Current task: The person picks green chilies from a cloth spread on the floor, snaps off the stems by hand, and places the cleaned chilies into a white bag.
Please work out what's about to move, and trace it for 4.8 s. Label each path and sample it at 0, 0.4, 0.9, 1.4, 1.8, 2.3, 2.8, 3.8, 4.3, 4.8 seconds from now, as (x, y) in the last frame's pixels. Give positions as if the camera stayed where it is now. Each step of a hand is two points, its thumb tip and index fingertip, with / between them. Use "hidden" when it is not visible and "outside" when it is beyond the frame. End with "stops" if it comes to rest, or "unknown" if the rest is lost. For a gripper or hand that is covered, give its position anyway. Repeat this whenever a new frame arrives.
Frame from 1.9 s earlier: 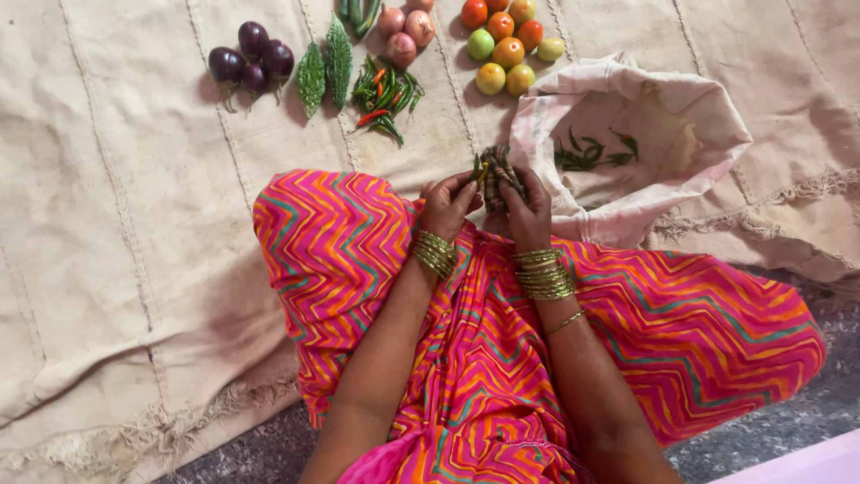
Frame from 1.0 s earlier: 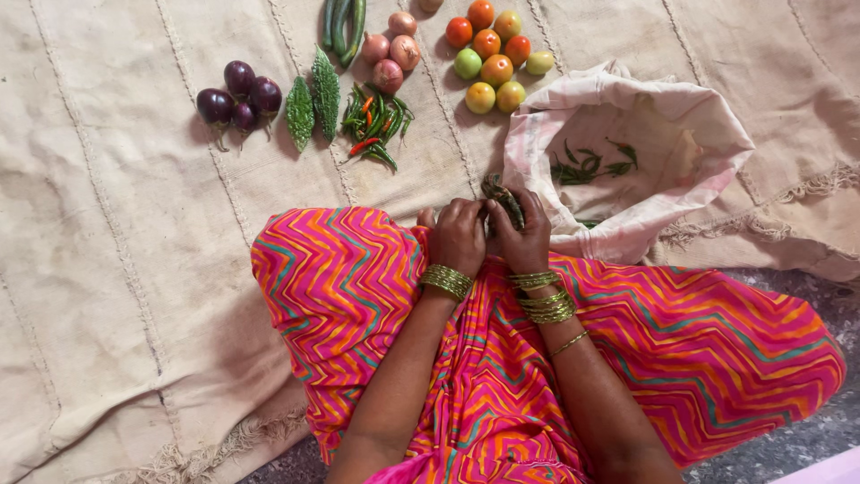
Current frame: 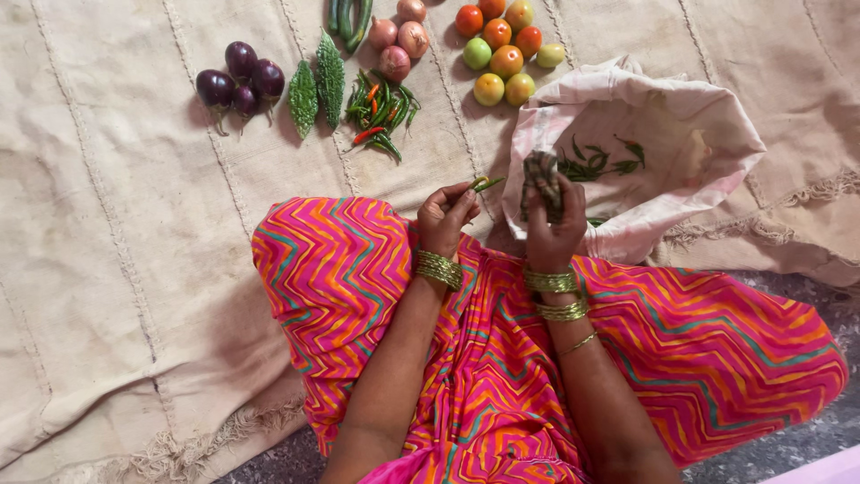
small checkered rag: (542, 181) (499, 197) (497, 201) (498, 199) (499, 203) (496, 205) (494, 203) (498, 200) (502, 196) (522, 189)
small bunch of green chilies: (486, 184) (481, 190) (481, 187) (479, 187) (476, 184) stops
right hand: (531, 194)/(546, 173) (506, 209)/(501, 185) (503, 211)/(499, 187) (506, 211)/(501, 187) (507, 214)/(498, 187) (505, 216)/(494, 190) (504, 215)/(495, 189) (505, 212)/(496, 188) (509, 206)/(505, 184) (523, 199)/(523, 178)

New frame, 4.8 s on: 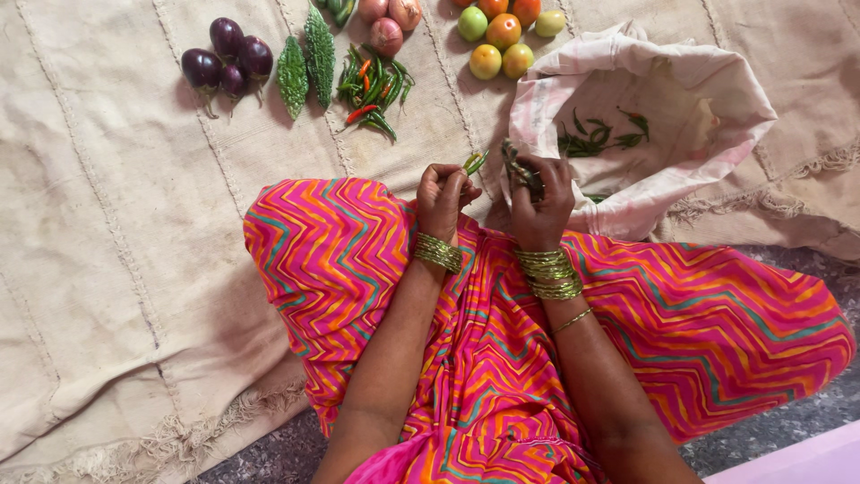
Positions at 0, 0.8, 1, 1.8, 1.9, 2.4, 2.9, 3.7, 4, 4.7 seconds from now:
small checkered rag: (521, 171) (510, 169) (507, 170) (515, 166) (522, 165) (511, 168) (516, 166) (509, 176) (507, 180) (487, 186)
small bunch of green chilies: (474, 163) (477, 165) (480, 167) (474, 165) (476, 164) (476, 165) (474, 162) (492, 163) (484, 162) (352, 100)
left hand: (461, 171)/(458, 169) (465, 174)/(462, 171) (469, 175)/(465, 172) (463, 173)/(459, 170) (462, 173)/(459, 171) (464, 174)/(459, 170) (460, 172)/(457, 169) (484, 186)/(484, 168) (476, 178)/(478, 165) (352, 102)/(342, 97)
right hand: (523, 181)/(523, 159) (514, 185)/(513, 161) (512, 184)/(511, 161) (515, 177)/(518, 157) (519, 174)/(524, 155) (514, 178)/(515, 158) (516, 178)/(517, 158) (495, 179)/(498, 166) (494, 179)/(503, 175) (478, 188)/(490, 182)

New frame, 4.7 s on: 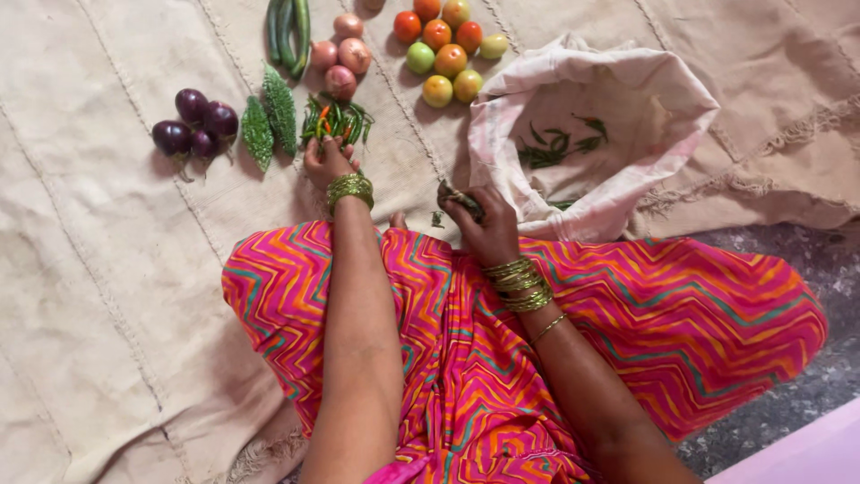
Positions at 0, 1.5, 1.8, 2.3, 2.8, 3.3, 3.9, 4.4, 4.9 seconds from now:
small checkered rag: (458, 200) (451, 218) (450, 212) (446, 217) (446, 216) (447, 216) (447, 216) (441, 223) (462, 211)
small bunch of green chilies: hidden hidden hidden hidden (541, 130) (542, 136) (543, 142) (504, 143) (458, 145)
left hand: (328, 138)/(319, 135) (539, 132)/(541, 116) (534, 134)/(536, 118) (543, 147)/(543, 138) (535, 137)/(543, 120) (528, 153)/(531, 150) (538, 141)/(541, 134) (524, 156)/(525, 157) (466, 149)/(468, 142)
right hand: (449, 204)/(461, 197) (450, 225)/(461, 214) (449, 222)/(458, 212) (448, 226)/(454, 214) (448, 229)/(456, 217) (449, 228)/(454, 217) (450, 230)/(456, 220) (443, 235)/(448, 223) (453, 217)/(461, 204)

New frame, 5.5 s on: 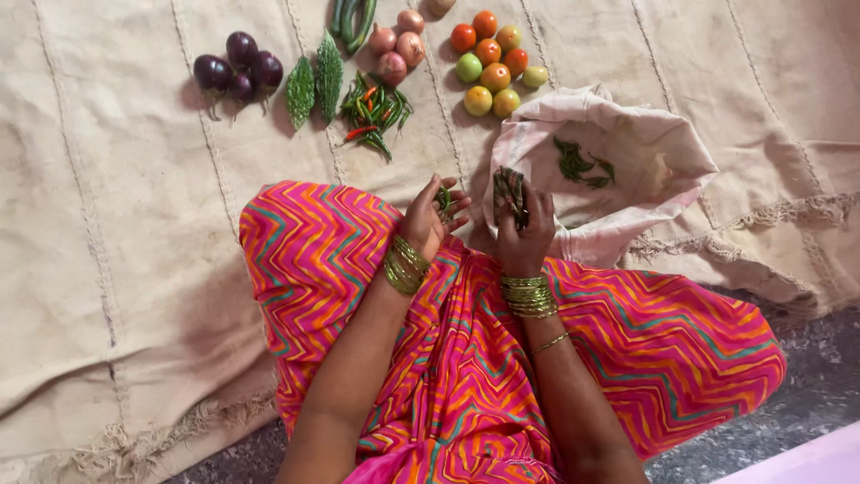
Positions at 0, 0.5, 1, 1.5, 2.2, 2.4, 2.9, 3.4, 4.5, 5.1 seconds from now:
small checkered rag: (511, 192) (472, 200) (457, 209) (459, 213) (466, 202) (455, 206) (451, 207) (453, 206) (470, 197) (469, 203)
small bunch of green chilies: (445, 202) (452, 194) hidden hidden hidden hidden hidden hidden hidden (458, 182)
left hand: (433, 179)/(452, 183) (432, 169)/(463, 171) (436, 168)/(473, 179) (436, 169)/(476, 178) (428, 167)/(475, 173) (424, 167)/(472, 172) (417, 166)/(465, 168) (418, 164)/(469, 168) (424, 165)/(474, 165) (411, 161)/(461, 157)
right hand: (506, 204)/(519, 181) (473, 209)/(477, 187) (467, 225)/(461, 197) (466, 227)/(461, 203) (475, 216)/(474, 189) (464, 224)/(461, 196) (458, 224)/(453, 196) (458, 223)/(455, 197) (474, 210)/(474, 186) (468, 215)/(473, 194)

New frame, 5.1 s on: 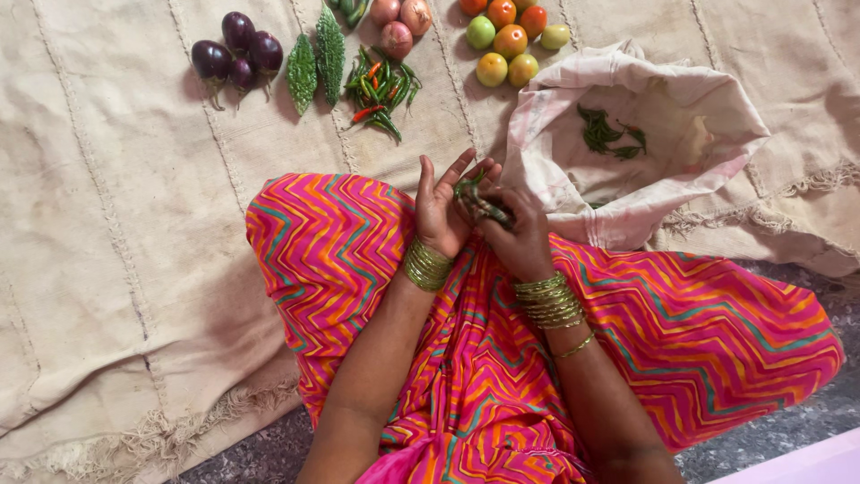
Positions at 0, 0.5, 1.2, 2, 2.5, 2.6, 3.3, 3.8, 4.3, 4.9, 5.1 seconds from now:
small checkered rag: (482, 204) (482, 202) (493, 196) (507, 188) (482, 201) (493, 197) (504, 185) (464, 209) (499, 198) (500, 200) (465, 217)
small bunch of green chilies: (470, 180) (465, 188) (458, 201) (471, 200) (454, 210) (455, 209) (463, 199) stops
left hand: (420, 159)/(473, 152) (424, 157)/(476, 151) (427, 154)/(482, 148) (425, 152)/(487, 148) (420, 154)/(479, 145) (420, 154)/(477, 147) (422, 152)/(486, 149) (418, 152)/(485, 148) (416, 154)/(484, 146) (421, 156)/(481, 145) (427, 158)/(490, 150)
right hand: (481, 218)/(487, 195) (484, 213)/(486, 189) (491, 204)/(495, 181) (502, 197)/(508, 171) (478, 209)/(483, 187) (486, 207)/(491, 187) (500, 194)/(506, 173) (465, 219)/(463, 193) (495, 204)/(501, 185) (488, 209)/(501, 198) (468, 231)/(471, 202)

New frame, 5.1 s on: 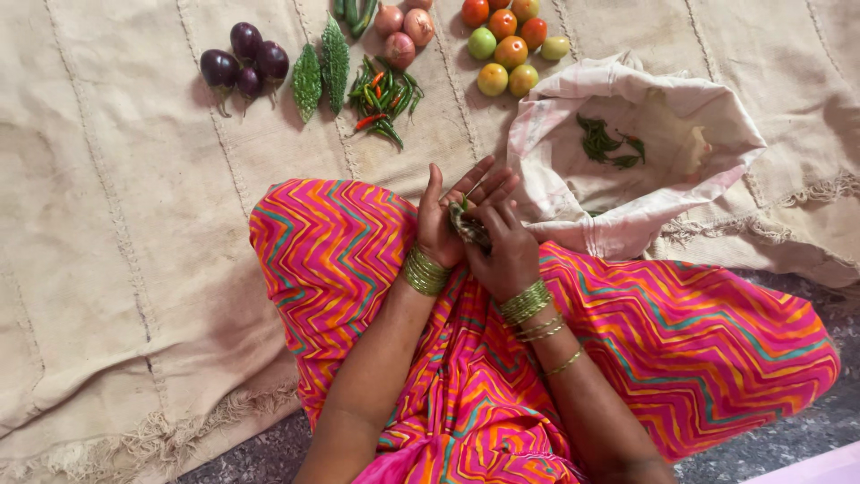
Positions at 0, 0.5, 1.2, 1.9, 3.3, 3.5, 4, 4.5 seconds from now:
small checkered rag: (468, 223) (471, 218) (475, 219) (508, 213) (478, 207) (474, 208) (480, 209) (482, 207)
small bunch of green chilies: (460, 208) (466, 203) (474, 197) (473, 216) hidden hidden hidden hidden
left hand: (431, 165)/(493, 157) (435, 169)/(492, 165) (435, 171)/(495, 166) (436, 168)/(491, 163) (451, 185)/(490, 180) (447, 187)/(483, 182) (451, 189)/(486, 186) (454, 188)/(490, 186)
right hand: (471, 237)/(474, 208) (470, 231)/(473, 205) (474, 233)/(476, 209) (498, 219)/(505, 202) (478, 220)/(487, 196) stops

